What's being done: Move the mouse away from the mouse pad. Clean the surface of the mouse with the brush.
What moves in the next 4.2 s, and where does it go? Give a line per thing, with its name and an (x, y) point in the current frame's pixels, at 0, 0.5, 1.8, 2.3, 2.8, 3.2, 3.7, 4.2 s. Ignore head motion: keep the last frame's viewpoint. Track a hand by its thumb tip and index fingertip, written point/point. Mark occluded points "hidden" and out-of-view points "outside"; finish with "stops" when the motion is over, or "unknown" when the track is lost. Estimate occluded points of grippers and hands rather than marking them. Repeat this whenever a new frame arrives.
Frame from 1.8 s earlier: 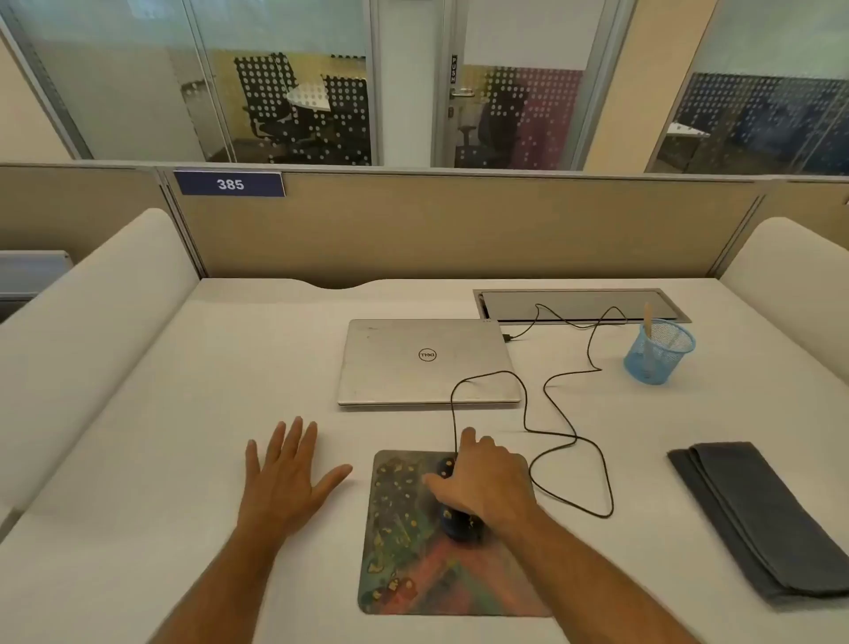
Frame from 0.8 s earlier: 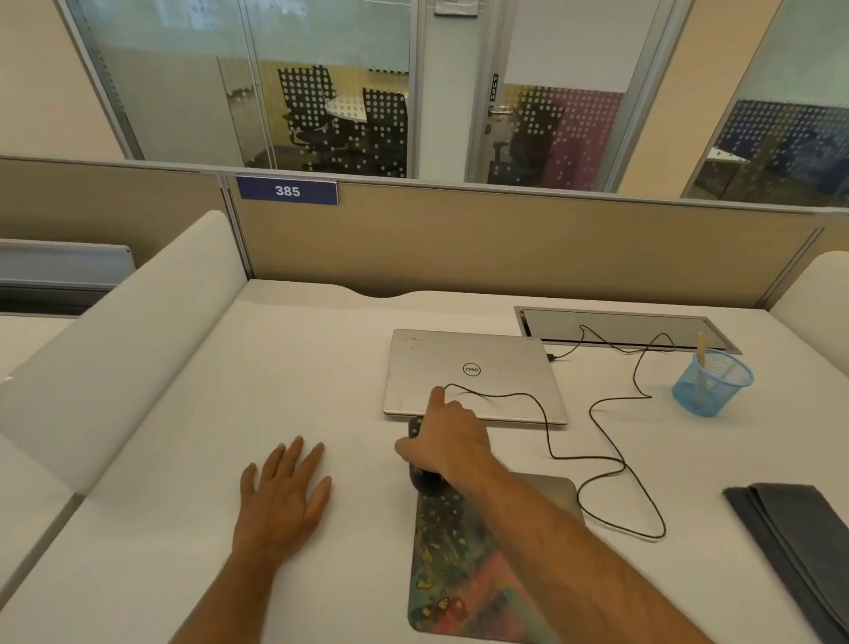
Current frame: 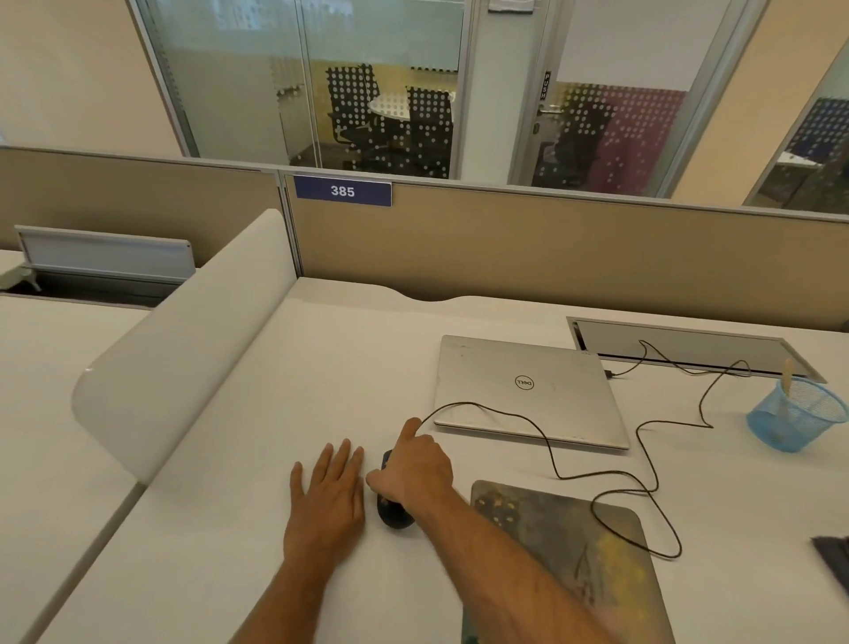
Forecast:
small wooden-handled brush: (785, 390) (785, 390) (785, 390) (785, 390) (780, 381) (784, 385) outside (825, 369)
left hand: (354, 477)/(354, 442) (359, 475)/(355, 443) (685, 457)/(644, 396) (740, 467)/(691, 408) (731, 486)/(677, 453) (741, 479)/(689, 422) (734, 479)/(684, 424) (733, 461)/(680, 403)
right hand: (368, 476)/(418, 416) (379, 450)/(424, 415) (729, 436)/(772, 402) (773, 392)/(818, 376) (776, 376)/(791, 378) (786, 382)/(793, 384) outside (819, 361)/(819, 361)

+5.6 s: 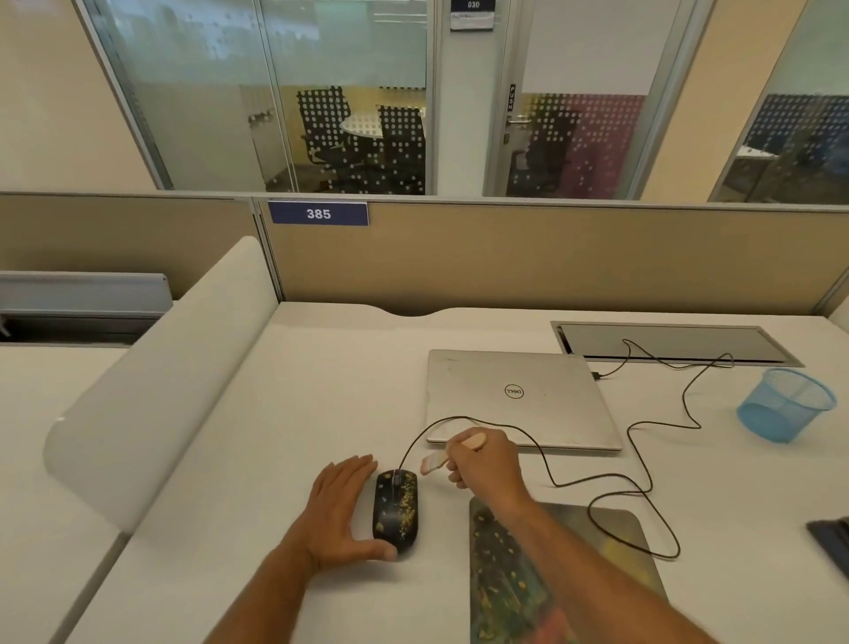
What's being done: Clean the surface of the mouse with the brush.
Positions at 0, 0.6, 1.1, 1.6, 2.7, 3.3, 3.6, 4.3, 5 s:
small wooden-handled brush: (452, 453) (443, 450) (446, 453) (447, 465) (452, 479) (447, 485) (449, 490) (442, 453) (424, 461)
right hand: (453, 445)/(447, 448) (447, 447)/(439, 453) (447, 449)/(439, 456) (450, 453)/(439, 465) (451, 468)/(441, 480) (447, 475)/(436, 490) (448, 480)/(437, 497) (440, 451)/(434, 452) (422, 462)/(414, 464)

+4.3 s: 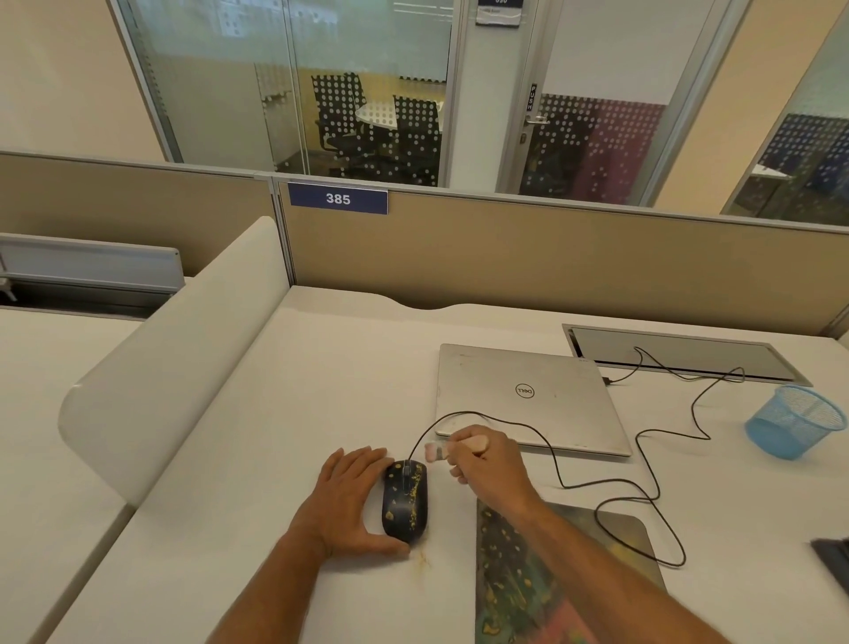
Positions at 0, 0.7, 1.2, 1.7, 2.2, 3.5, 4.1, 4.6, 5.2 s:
small wooden-handled brush: (455, 447) (437, 453) (448, 441) (446, 458) (433, 437) (428, 438) (429, 432) (427, 456) (433, 473)
right hand: (453, 445)/(447, 445) (434, 455)/(427, 456) (445, 436)/(440, 441) (445, 448)/(442, 456) (436, 428)/(428, 436) (428, 419)/(429, 436) (432, 416)/(424, 428) (430, 441)/(431, 461) (434, 458)/(437, 478)

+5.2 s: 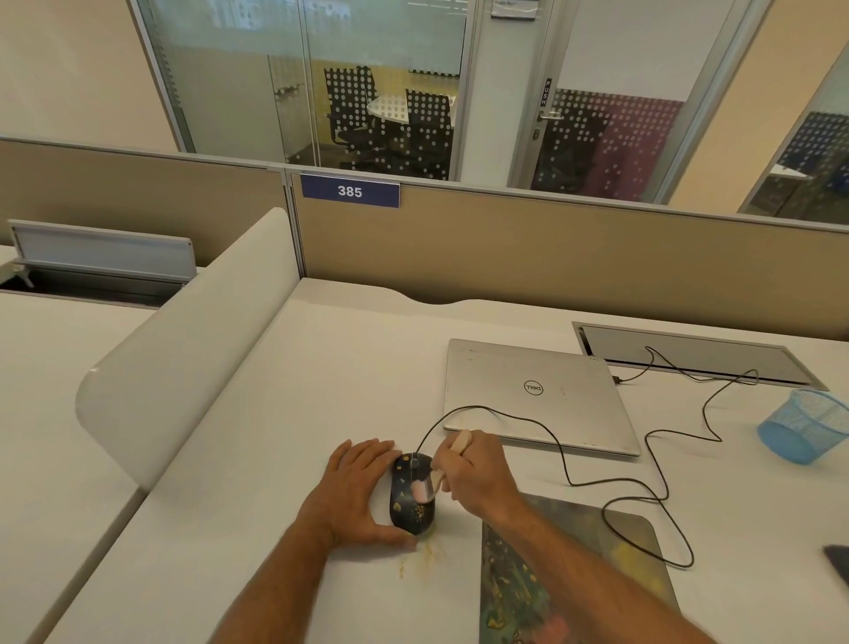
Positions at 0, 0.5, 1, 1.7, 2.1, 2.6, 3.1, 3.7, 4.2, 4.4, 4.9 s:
small wooden-handled brush: (440, 466) (460, 472) (441, 524) (447, 530) (440, 549) (434, 539) (465, 489) (462, 443) (455, 482) (458, 483) (464, 504)
right hand: (442, 451)/(445, 472) (460, 464)/(447, 478) (443, 534)/(432, 523) (444, 541)/(432, 530) (431, 549)/(421, 547) (424, 541)/(415, 542) (463, 481)/(450, 488) (458, 437)/(448, 440) (449, 478)/(442, 483) (455, 478)/(444, 481) (458, 495)/(450, 502)

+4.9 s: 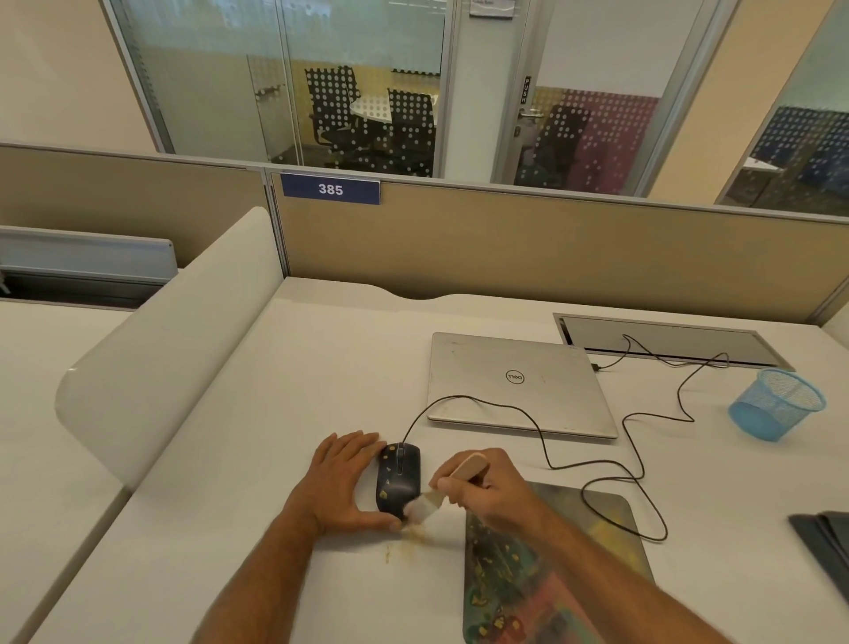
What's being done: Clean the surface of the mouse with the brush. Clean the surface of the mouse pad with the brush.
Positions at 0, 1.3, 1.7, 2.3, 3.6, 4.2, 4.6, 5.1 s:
small wooden-handled brush: (446, 487) (659, 486) (690, 473) (667, 458) (696, 442) (612, 496) (616, 495) (628, 543)
left hand: (398, 523)/(383, 438) (580, 515)/(555, 465) (587, 522)/(554, 478) (572, 518)/(552, 478) (565, 518)/(550, 478) (565, 521)/(545, 478) (572, 526)/(546, 478) (562, 518)/(544, 477)
right hand: (440, 479)/(432, 486) (651, 477)/(649, 489) (681, 470)/(681, 486) (660, 468)/(668, 470) (683, 418)/(686, 461) (611, 492)/(605, 504) (613, 489)/(609, 504) (623, 523)/(649, 546)

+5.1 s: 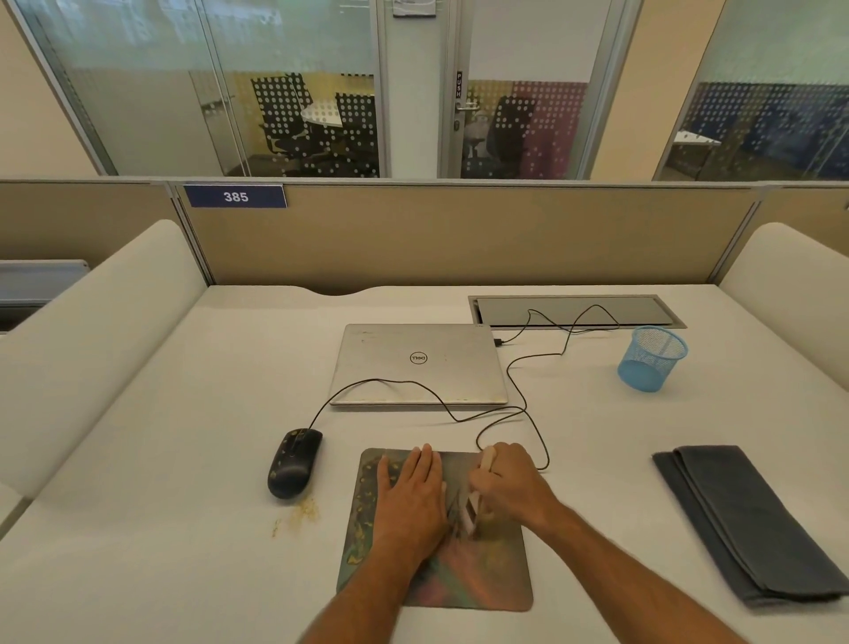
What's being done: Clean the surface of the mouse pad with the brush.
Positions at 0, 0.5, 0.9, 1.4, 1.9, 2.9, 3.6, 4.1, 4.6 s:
small wooden-handled brush: (478, 490) (486, 496) (492, 462) (500, 471) (502, 465) (520, 452) (509, 470) (508, 474) (499, 505)
left hand: (443, 479)/(432, 445) (442, 479)/(432, 444) (442, 479)/(433, 445) (442, 480)/(432, 445) (442, 479)/(432, 445) (441, 480)/(432, 445) (442, 481)/(432, 446) (444, 483)/(434, 448) (444, 495)/(448, 466)
right hand: (476, 474)/(494, 490) (482, 483)/(498, 500) (491, 456)/(493, 474) (498, 456)/(507, 476) (495, 458)/(494, 473) (512, 459)/(516, 462) (497, 480)/(502, 480) (497, 479)/(500, 480) (486, 512)/(491, 513)

